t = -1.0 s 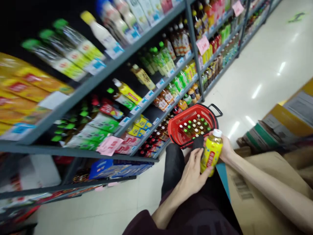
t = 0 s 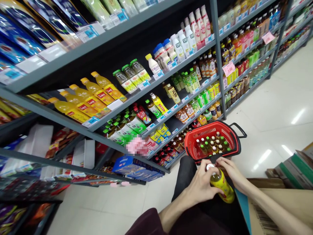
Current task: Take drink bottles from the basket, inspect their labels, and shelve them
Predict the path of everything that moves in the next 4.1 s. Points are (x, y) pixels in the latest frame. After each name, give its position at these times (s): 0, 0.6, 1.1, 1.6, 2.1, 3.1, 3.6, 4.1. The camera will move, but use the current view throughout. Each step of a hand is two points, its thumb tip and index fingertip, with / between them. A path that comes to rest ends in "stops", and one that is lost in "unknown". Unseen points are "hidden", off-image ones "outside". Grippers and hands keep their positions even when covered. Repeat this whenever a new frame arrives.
yellow-label iced tea bottle with white cap: (221, 185) (202, 164) (171, 113) (166, 99) stops
left hand: (226, 197)/(220, 174) (199, 169)/(198, 160) (171, 116)/(168, 110) (166, 101)/(163, 94) (167, 97)/(165, 92) (163, 98)/(164, 93) (162, 97)/(164, 92) (165, 98)/(165, 94)
right hand: (216, 161)/(218, 166) (215, 161)/(216, 165) (212, 164)/(214, 168) (211, 163)/(213, 168) (210, 163)/(213, 169) stops

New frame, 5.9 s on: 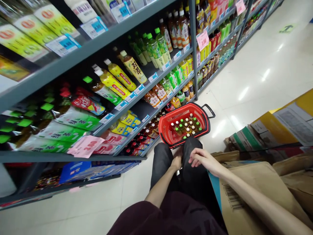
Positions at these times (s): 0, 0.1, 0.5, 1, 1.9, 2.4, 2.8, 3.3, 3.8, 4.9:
green plum tea bottle with green cap: (183, 139) (183, 139) (183, 139) (181, 138) (178, 138) (163, 142) (168, 186) (188, 180) (194, 160) (197, 156)
right hand: (191, 155)/(192, 158) (190, 154)/(191, 159) (188, 151)/(189, 158) (189, 148)/(189, 157) (198, 144)/(200, 151) (197, 147)/(199, 149) (185, 182)/(175, 155) (185, 177)/(181, 170) (187, 177)/(188, 165) (198, 140)/(190, 148)

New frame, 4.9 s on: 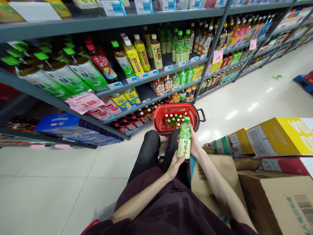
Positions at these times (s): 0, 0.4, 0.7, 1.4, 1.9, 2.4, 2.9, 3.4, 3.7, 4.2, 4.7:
green plum tea bottle with green cap: (185, 139) (183, 150) (181, 157) (181, 155) (181, 154) (181, 154) (181, 153) (179, 154) (173, 152) (172, 152) (171, 156)
left hand: (184, 156)/(185, 152) (178, 171)/(186, 159) (185, 166)/(192, 169) (183, 164)/(189, 167) (182, 164)/(188, 167) (182, 163)/(187, 168) (183, 163)/(187, 168) (178, 164)/(186, 167) (174, 172)/(171, 159) (170, 171)/(167, 157) (156, 160)/(172, 165)
right hand: (190, 127)/(181, 132) (192, 134)/(178, 136) (185, 137)/(170, 141) (185, 135)/(171, 137) (186, 134)/(171, 137) (186, 134)/(171, 137) (186, 133)/(172, 136) (185, 135)/(173, 137) (183, 140)/(174, 139) (184, 139)/(177, 135) (188, 140)/(176, 136)

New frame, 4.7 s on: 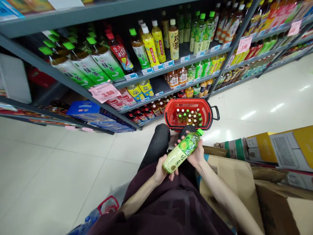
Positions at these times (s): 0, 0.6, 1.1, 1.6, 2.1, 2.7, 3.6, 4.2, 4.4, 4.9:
green plum tea bottle with green cap: (182, 152) (183, 151) (185, 150) (184, 148) (183, 147) (181, 150) (183, 147) (178, 148) (177, 146) (165, 142)
left hand: (167, 154)/(181, 161) (170, 155)/(182, 162) (180, 161)/(183, 159) (183, 163)/(177, 150) (175, 159)/(174, 147) (177, 160)/(182, 164) (179, 160)/(176, 144) (178, 158)/(175, 146) (175, 157)/(175, 145) (169, 150)/(167, 141)
right hand: (202, 139)/(189, 133) (199, 136)/(189, 132) (195, 133)/(189, 133) (193, 133)/(190, 135) (192, 133)/(188, 134) (190, 134)/(187, 136) (181, 144)/(184, 136) (172, 147)/(178, 138) (173, 146)/(178, 135) (170, 152)/(169, 145)

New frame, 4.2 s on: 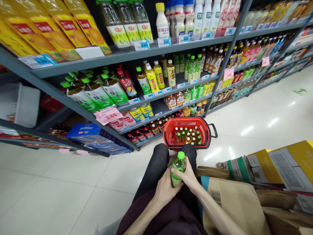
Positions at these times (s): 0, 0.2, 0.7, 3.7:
green plum tea bottle with green cap: (178, 170) (177, 167) (167, 163) (180, 69)
left hand: (179, 183)/(176, 168) (176, 182)/(175, 167) (169, 173)/(167, 163) (180, 77)/(180, 75)
right hand: (172, 169)/(178, 159) (173, 168)/(178, 156) (171, 176)/(169, 167) unknown

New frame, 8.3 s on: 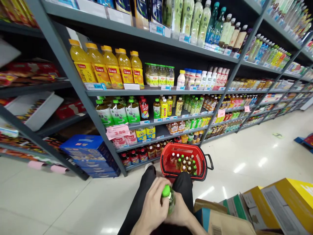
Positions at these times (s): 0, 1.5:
green plum tea bottle with green cap: (169, 200) (176, 194)
left hand: (163, 197)/(170, 189) (169, 204)/(180, 205)
right hand: (160, 216)/(162, 201) (182, 177)/(175, 182)

